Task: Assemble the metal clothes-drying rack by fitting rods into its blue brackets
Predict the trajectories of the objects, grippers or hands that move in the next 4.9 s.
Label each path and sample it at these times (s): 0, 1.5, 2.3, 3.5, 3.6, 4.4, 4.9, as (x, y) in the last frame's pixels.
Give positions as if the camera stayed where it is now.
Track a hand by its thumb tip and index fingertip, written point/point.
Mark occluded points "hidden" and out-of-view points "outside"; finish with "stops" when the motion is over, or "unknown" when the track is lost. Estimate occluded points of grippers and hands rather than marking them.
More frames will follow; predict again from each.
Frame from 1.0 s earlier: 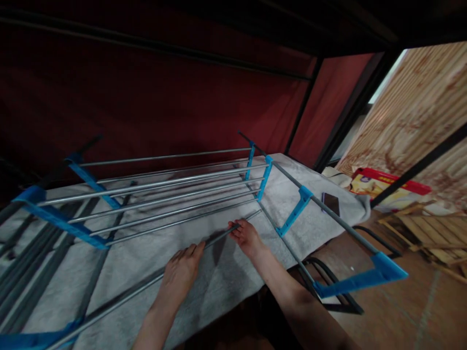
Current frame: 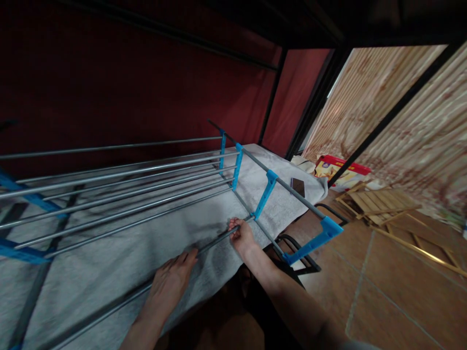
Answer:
grey metal rod: (186, 258) (186, 259) (186, 257) (178, 262) stops
left hand: (191, 261)/(196, 252) (193, 258)/(198, 250) (198, 254)/(200, 250) (200, 254)/(203, 254) (199, 256)/(203, 255) (132, 273)/(144, 270) outside

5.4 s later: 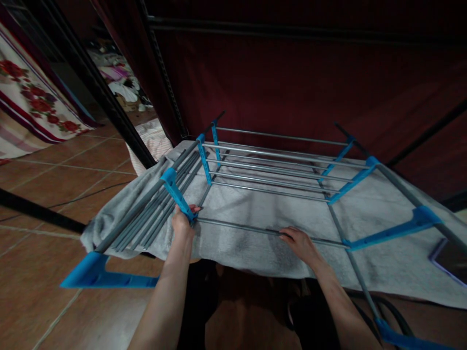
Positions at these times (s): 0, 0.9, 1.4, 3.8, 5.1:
grey metal rod: (263, 230) (262, 231) (262, 230) (262, 215) (262, 215)
metal drying rack with blue brackets: (269, 181) (269, 181) (269, 181) (265, 169) (266, 171)
left hand: (180, 205)/(190, 206) (186, 209)/(191, 205) (185, 208)/(191, 205) (191, 193)/(193, 195) (189, 193)/(202, 191)
right hand: (282, 236)/(277, 235) (282, 237)/(277, 236) (281, 236)/(277, 236) (345, 218)/(341, 220) (340, 231)/(343, 221)

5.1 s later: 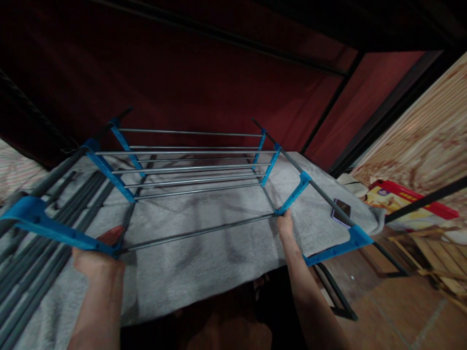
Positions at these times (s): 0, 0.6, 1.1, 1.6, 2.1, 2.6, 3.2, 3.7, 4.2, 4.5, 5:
left hand: (85, 245)/(112, 233) (82, 245)/(105, 235) (80, 249)/(103, 239) (94, 254)/(94, 256) (138, 251)/(133, 251) (169, 240)/(171, 236) (190, 240)/(191, 239) (189, 241)/(190, 236) (196, 238)/(194, 234) stops
right hand: (281, 219)/(281, 210) (278, 216)/(280, 211) (275, 214)/(281, 211) (260, 225)/(262, 220) (231, 230)/(224, 224) (211, 235)/(209, 232) (210, 235)/(209, 233) (208, 235)/(209, 233) (209, 234)/(218, 228) stops

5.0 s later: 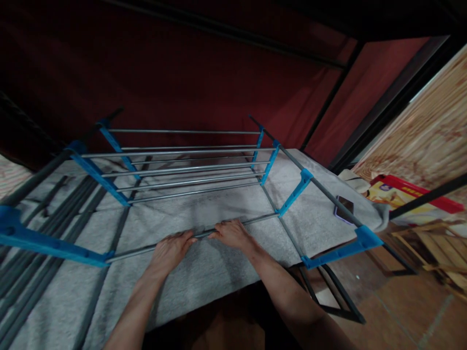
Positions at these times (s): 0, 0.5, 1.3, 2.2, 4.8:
left hand: (194, 239)/(193, 237) (195, 240)/(193, 240) (196, 241)/(195, 241) outside unknown

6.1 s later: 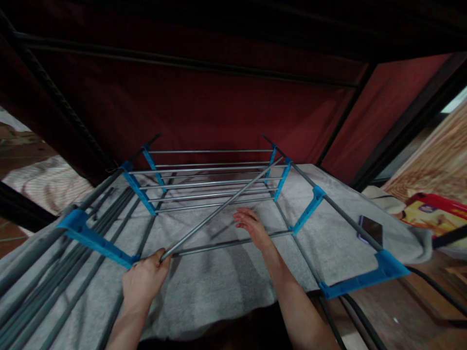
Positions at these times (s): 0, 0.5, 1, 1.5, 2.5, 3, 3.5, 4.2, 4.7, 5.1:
grey metal rod: (217, 211) (221, 231) (217, 229) (215, 230) (219, 227) (217, 223) (217, 223) (214, 221) (220, 222) (221, 225)
left hand: (168, 254)/(165, 255) (167, 267)/(166, 266) (202, 242)/(199, 240) (210, 236)/(207, 236) (207, 235)/(207, 230) (204, 233)/(202, 225) (196, 231)/(195, 229) (168, 233)/(171, 225) (176, 237)/(186, 228) (187, 235)/(196, 229)
right hand: (242, 216)/(238, 212) (249, 211)/(245, 209) (243, 214)/(242, 213) (247, 214)/(245, 214) (265, 210)/(266, 211) (271, 206)/(273, 209) (277, 205)/(278, 210) (285, 208)/(281, 207) (280, 209)/(278, 210) (278, 210)/(276, 211)

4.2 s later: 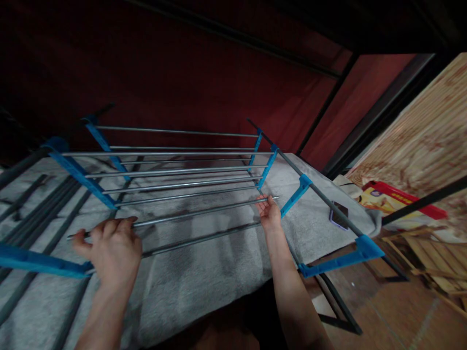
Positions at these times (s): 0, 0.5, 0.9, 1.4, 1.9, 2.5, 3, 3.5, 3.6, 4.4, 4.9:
grey metal rod: (193, 214) (201, 215) (203, 218) (199, 223) (202, 224) (199, 224) (195, 222) (200, 219) (202, 218) (210, 213) (212, 213)
left hand: (134, 232)/(138, 221) (145, 235)/(159, 224) (160, 231)/(171, 223) (186, 233)/(180, 231) (186, 234)/(181, 233) (183, 234)/(180, 233) (183, 232)/(180, 227) (182, 232)/(179, 226) (181, 231)/(179, 225) (182, 229)/(179, 223) (188, 229)/(182, 222)
right hand: (270, 197)/(266, 196) (265, 199)/(262, 199) (263, 199)/(261, 201) (266, 201)/(264, 201) (275, 203)/(271, 201) (274, 200)/(271, 200) (276, 197)/(274, 194) (280, 193)/(280, 190) (280, 192)/(282, 188) (278, 191)/(279, 190) (283, 190)/(282, 188)

